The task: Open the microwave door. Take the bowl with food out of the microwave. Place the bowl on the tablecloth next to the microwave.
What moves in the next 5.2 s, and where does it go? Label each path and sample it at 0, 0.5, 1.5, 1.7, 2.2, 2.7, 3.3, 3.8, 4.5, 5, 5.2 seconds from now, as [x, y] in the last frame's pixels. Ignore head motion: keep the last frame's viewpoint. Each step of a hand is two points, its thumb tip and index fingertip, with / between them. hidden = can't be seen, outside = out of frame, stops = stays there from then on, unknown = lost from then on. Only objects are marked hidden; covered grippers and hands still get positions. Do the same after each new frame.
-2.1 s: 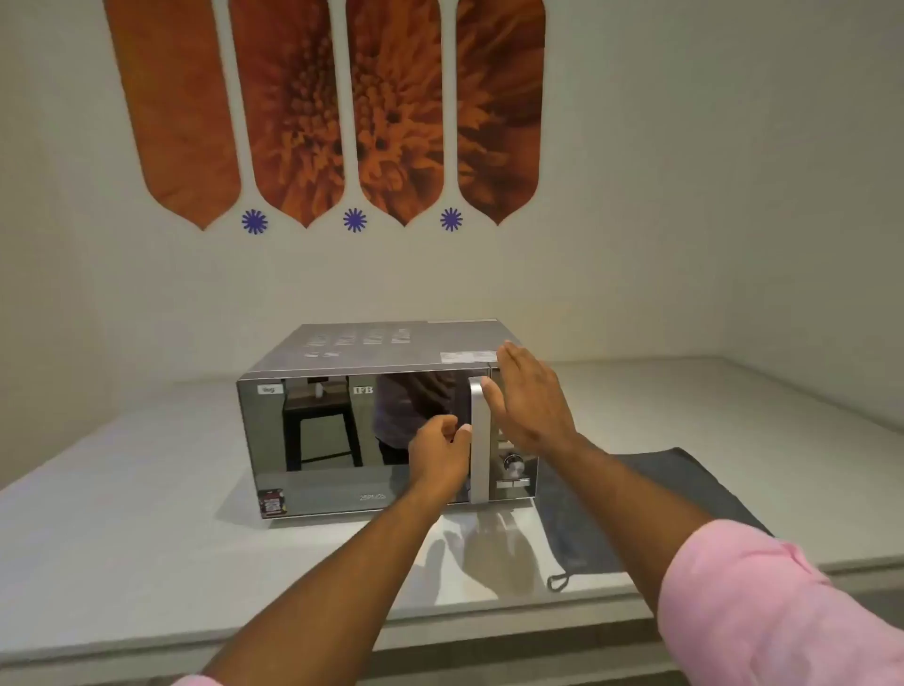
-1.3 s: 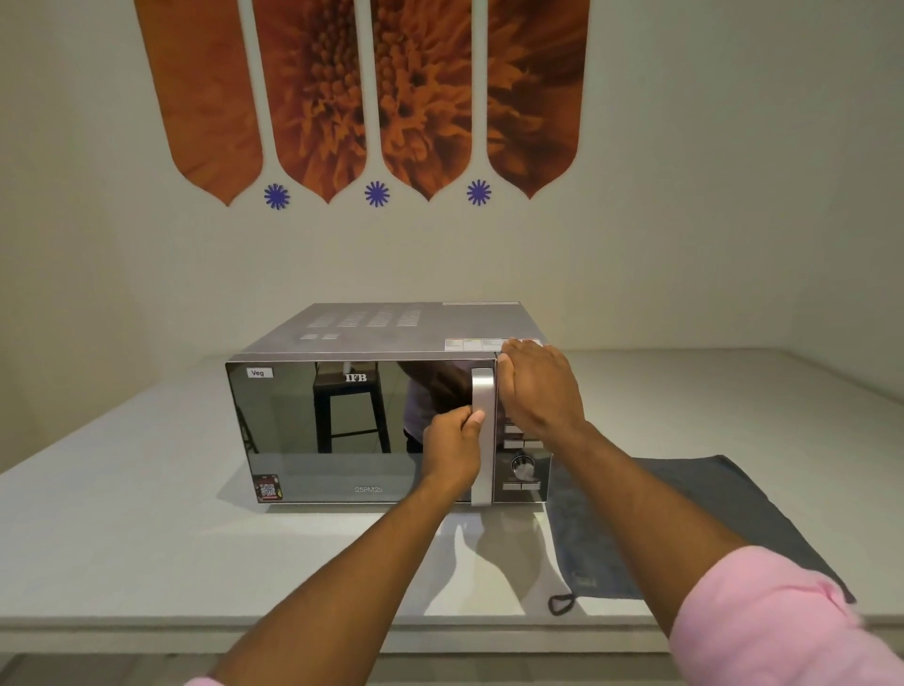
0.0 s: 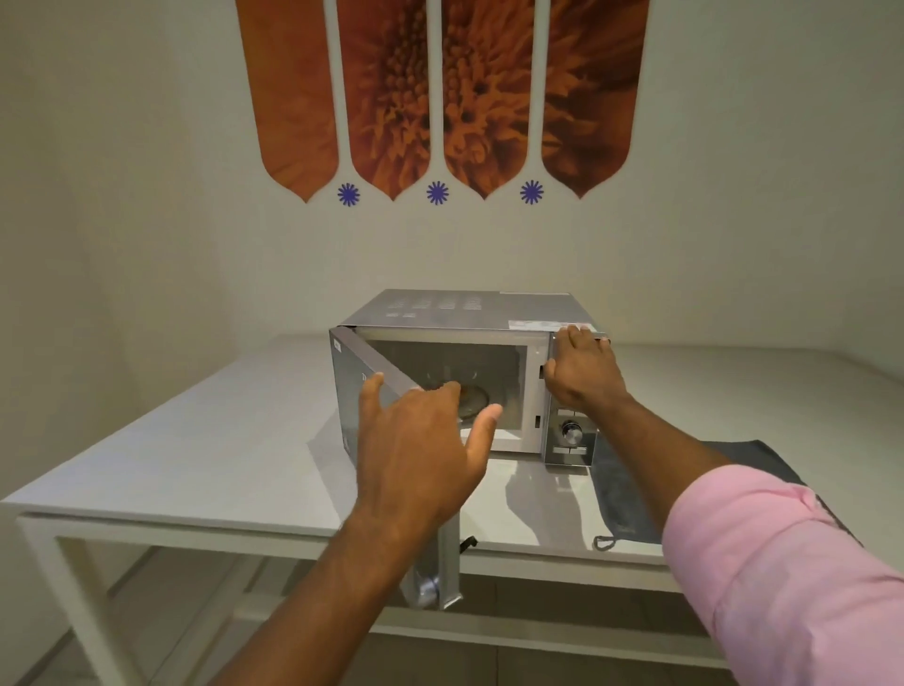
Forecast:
mirrored microwave door with silver handle: [388, 446] [306, 466] [276, 471] stops
small glass bowl of orange food: [460, 392] [460, 392] [460, 392] [460, 392] [460, 392] [453, 386] [460, 381] [481, 412] [656, 463] [703, 462] [702, 465]
left hand: [499, 406]/[463, 388] [417, 452]/[346, 361] [457, 403]/[438, 400] [447, 386]/[438, 382] [425, 367]/[435, 371] [432, 373]/[441, 377] [431, 362]/[446, 358] [437, 388]/[450, 399] [608, 422]/[623, 438] [658, 417]/[671, 438] [657, 419]/[670, 439]
right hand: [551, 362]/[562, 339] [550, 367]/[562, 338] [487, 396]/[496, 373] [481, 383]/[487, 375] [473, 365]/[468, 369] [471, 370]/[461, 373] [481, 364]/[469, 364] [504, 403]/[496, 396] [687, 464]/[687, 450] [733, 459]/[724, 459] [731, 456]/[727, 459]

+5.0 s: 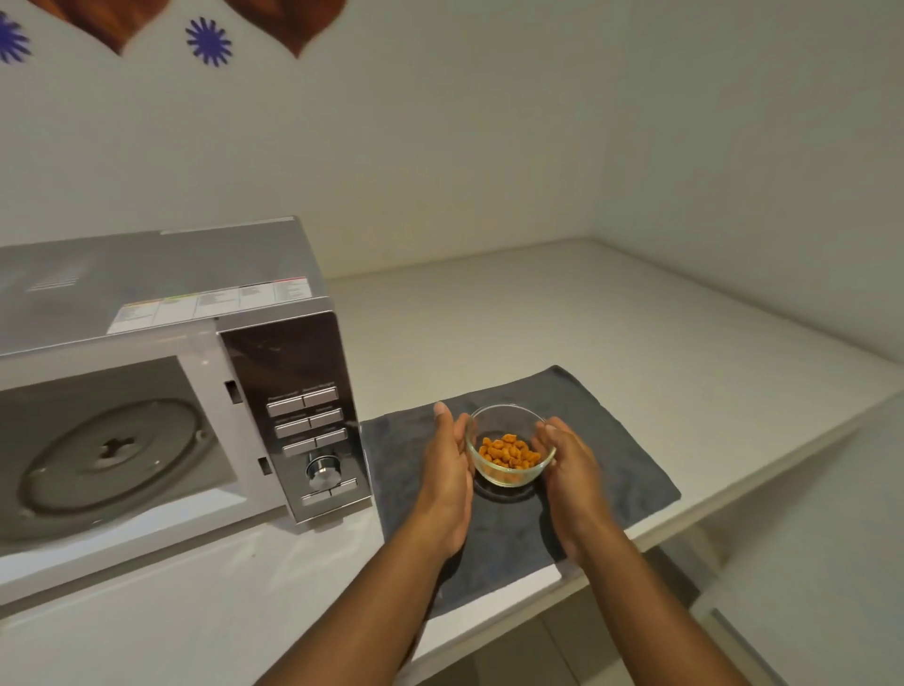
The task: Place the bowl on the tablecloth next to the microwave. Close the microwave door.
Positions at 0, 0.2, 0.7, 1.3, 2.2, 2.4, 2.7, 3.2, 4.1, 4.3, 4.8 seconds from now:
mirrored microwave door with silver handle: outside outside outside outside outside outside outside outside [37, 523] [45, 506] [57, 488]
left hand: [443, 403]/[467, 413] [443, 403]/[467, 413] [420, 431]/[438, 438] [226, 513]/[292, 530] unknown
right hand: [541, 429]/[531, 433] [538, 425]/[533, 421] [571, 449]/[569, 430] [353, 448]/[402, 368] [145, 434]/[206, 324] [148, 442]/[210, 319] [153, 438]/[212, 317] [160, 389]/[220, 311] [111, 363]/[205, 336] [162, 373]/[223, 351] [191, 342]/[245, 340]

